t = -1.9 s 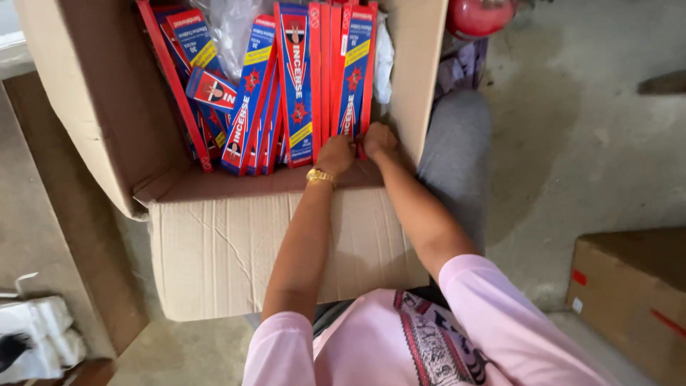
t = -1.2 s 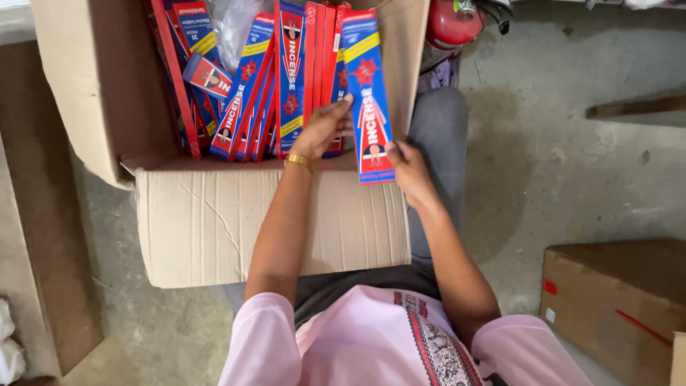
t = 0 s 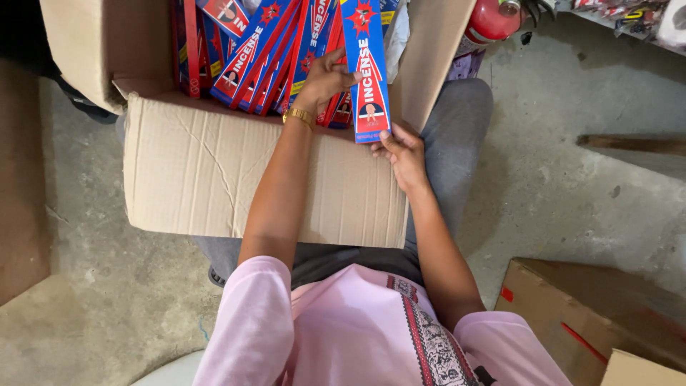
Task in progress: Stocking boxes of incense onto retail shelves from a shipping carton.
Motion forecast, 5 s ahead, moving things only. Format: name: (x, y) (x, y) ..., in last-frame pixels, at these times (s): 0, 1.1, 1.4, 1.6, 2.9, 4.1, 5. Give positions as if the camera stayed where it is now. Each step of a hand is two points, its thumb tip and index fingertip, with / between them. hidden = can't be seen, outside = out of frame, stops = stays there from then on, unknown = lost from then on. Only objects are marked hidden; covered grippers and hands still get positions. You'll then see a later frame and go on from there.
blue and red incense box: (367, 59) (362, 39) (370, 35) (341, 50) (354, 33) outside outside
left hand: (361, 75)/(354, 48) (356, 60)/(351, 48) (355, 64)/(351, 48) (340, 65)/(330, 61) (349, 57)/(350, 49) outside outside
right hand: (383, 132)/(375, 126) (388, 131)/(378, 122) (383, 136)/(375, 126) (381, 137)/(370, 135) (377, 136)/(369, 126) (369, 76)/(372, 39) outside

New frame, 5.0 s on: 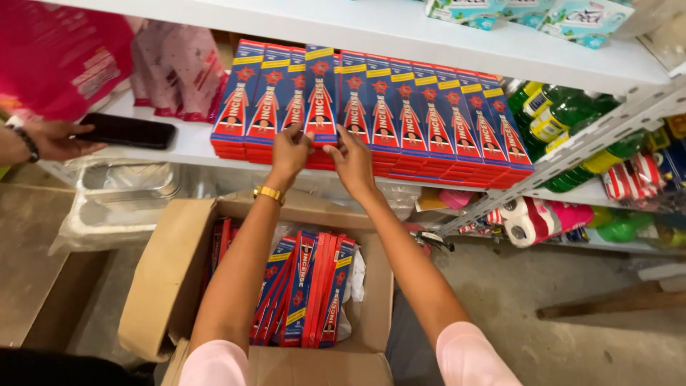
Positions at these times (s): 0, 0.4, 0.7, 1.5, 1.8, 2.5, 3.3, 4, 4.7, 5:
blue and red incense box: (319, 94) (321, 105) (333, 112) (332, 112) (316, 96) stops
blue and red incense box: (338, 289) (338, 289) (338, 289) (338, 289) (332, 286) (326, 282) (327, 292) (327, 309) (336, 301) (339, 291)
left hand: (312, 132)/(308, 123) (306, 141)/(301, 131) (323, 150)/(310, 139) (315, 163)/(309, 154) (314, 165)/(313, 143) (304, 316)/(306, 315) (307, 336)/(301, 329) (304, 362)/(295, 362) (320, 326)/(315, 334) (322, 345)/(323, 337)
right hand: (325, 147)/(337, 124) (332, 151)/(333, 149) (335, 161)/(343, 147) (336, 174)/(343, 157) (350, 258)/(349, 243) (325, 333)/(325, 326) (315, 352)/(316, 343) (301, 356)/(303, 350) (336, 335)/(331, 336) (340, 340)/(334, 337)

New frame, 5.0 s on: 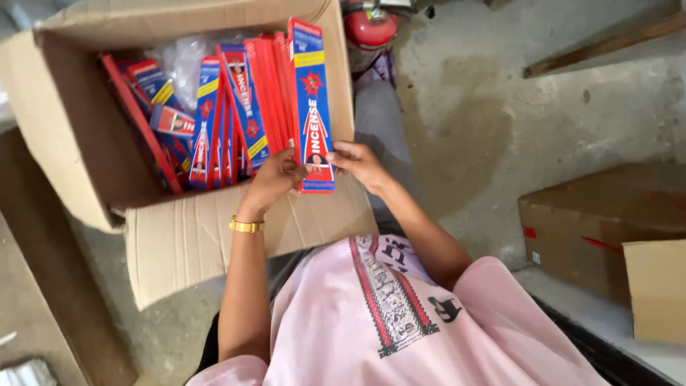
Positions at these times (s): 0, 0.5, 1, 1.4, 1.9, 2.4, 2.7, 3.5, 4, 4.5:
blue and red incense box: (312, 107) (293, 103) (150, 19) outside outside outside outside outside stops
left hand: (311, 168)/(310, 159) (299, 195)/(289, 165) (244, 137)/(214, 102) outside outside outside outside outside outside (151, 22)/outside
right hand: (329, 158)/(322, 155) (327, 185)/(318, 161) (281, 135)/(273, 115) outside outside outside outside outside outside (214, 14)/outside

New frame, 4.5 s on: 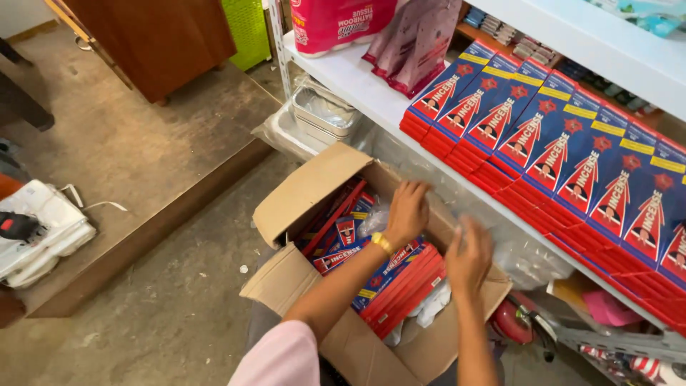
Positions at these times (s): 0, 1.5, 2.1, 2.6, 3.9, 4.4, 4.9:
blue and red incense box: hidden (415, 307) (417, 304) (415, 303) (422, 265) (456, 158) (498, 95)
left hand: (423, 203)/(430, 188) (385, 336)/(378, 328) (383, 336)/(379, 335) (379, 337)/(375, 335) (384, 324)/(384, 298) (413, 221)/(417, 206) (449, 133)/(450, 129)
right hand: (458, 229)/(463, 218) (392, 342)/(395, 339) (386, 347)/(384, 331) (384, 327)/(386, 329) (423, 317)/(416, 310) (456, 219)/(474, 192) (466, 159)/(472, 138)

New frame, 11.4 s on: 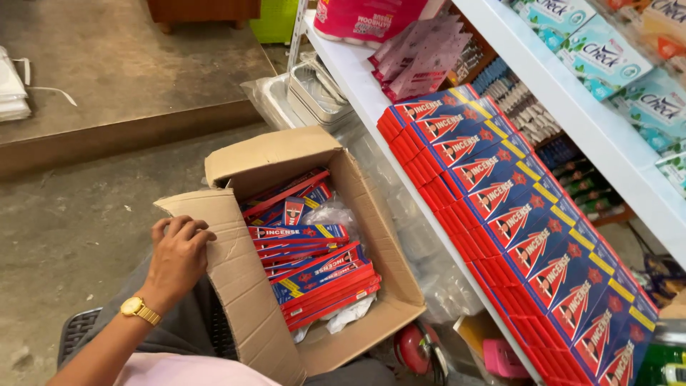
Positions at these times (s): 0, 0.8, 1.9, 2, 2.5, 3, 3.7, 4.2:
blue and red incense box: (319, 273) (319, 273) (345, 269) (344, 270) (348, 264) (340, 279) (323, 251) (411, 126)
left hand: (202, 244)/(212, 238) (321, 226)/(323, 224) (294, 279)/(292, 271) (294, 280)/(293, 272) (316, 279)/(315, 280) (328, 287)/(323, 291) (296, 273)/(296, 277) (347, 167)/(357, 159)

